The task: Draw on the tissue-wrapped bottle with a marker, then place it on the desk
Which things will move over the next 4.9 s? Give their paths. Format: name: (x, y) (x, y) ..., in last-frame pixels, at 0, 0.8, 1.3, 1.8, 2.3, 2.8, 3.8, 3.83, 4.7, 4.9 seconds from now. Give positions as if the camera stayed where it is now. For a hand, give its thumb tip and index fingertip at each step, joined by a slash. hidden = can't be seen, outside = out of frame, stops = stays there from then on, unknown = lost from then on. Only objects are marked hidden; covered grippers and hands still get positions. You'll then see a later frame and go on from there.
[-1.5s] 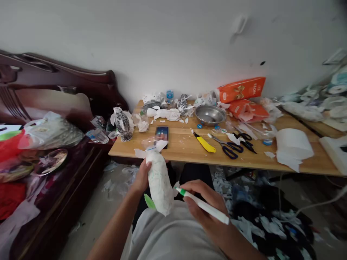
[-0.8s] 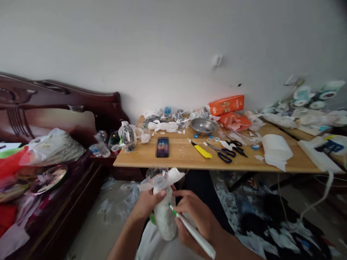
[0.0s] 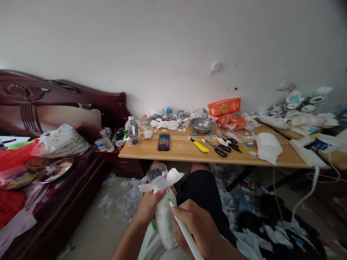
tissue-wrapped bottle: (165, 215) (169, 222) (171, 223) (174, 225) (170, 235) (167, 226) (165, 214) (165, 213) (165, 205) (166, 208)
white marker with green tip: (186, 233) outside outside outside outside (196, 259) (191, 242) (191, 241) (186, 245) outside
left hand: (166, 188)/(172, 191) (170, 194)/(179, 189) (159, 186)/(178, 183) (167, 188)/(183, 191) (179, 214)/(180, 201) (167, 205)/(176, 203) (162, 183)/(168, 183) (162, 183)/(168, 183) (158, 176)/(167, 176) (160, 181)/(171, 181)
right hand: (181, 223)/(171, 214) (180, 242)/(173, 249) (176, 234)/(171, 235) (180, 231)/(183, 249) (180, 238)/(178, 246) (178, 232)/(172, 234) (175, 229)/(178, 234) (175, 230)/(178, 234) (171, 230)/(173, 233) (164, 239)/(168, 242)

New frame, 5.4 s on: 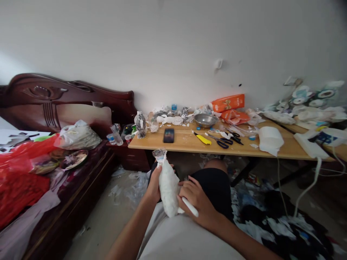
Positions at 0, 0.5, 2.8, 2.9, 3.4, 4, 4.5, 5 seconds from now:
tissue-wrapped bottle: (169, 187) (174, 178) (175, 158) (175, 154) (183, 134) (183, 133) (188, 127) (186, 127)
white marker with green tip: (188, 204) (181, 208) (204, 155) (203, 146) (210, 131) (213, 132) (206, 126) (206, 126)
left hand: (162, 165)/(169, 165) (175, 175)/(175, 172) (165, 149)/(180, 155) (168, 146)/(180, 151) (176, 130)/(187, 136) (176, 129)/(186, 135) (187, 126)/(187, 126) (178, 130)/(179, 129)
right hand: (181, 195)/(181, 200) (173, 203)/(170, 201) (199, 155)/(196, 150) (198, 149)/(195, 144) (211, 133)/(212, 132) (213, 135)/(211, 131) (194, 128)/(194, 128) (192, 130)/(189, 129)

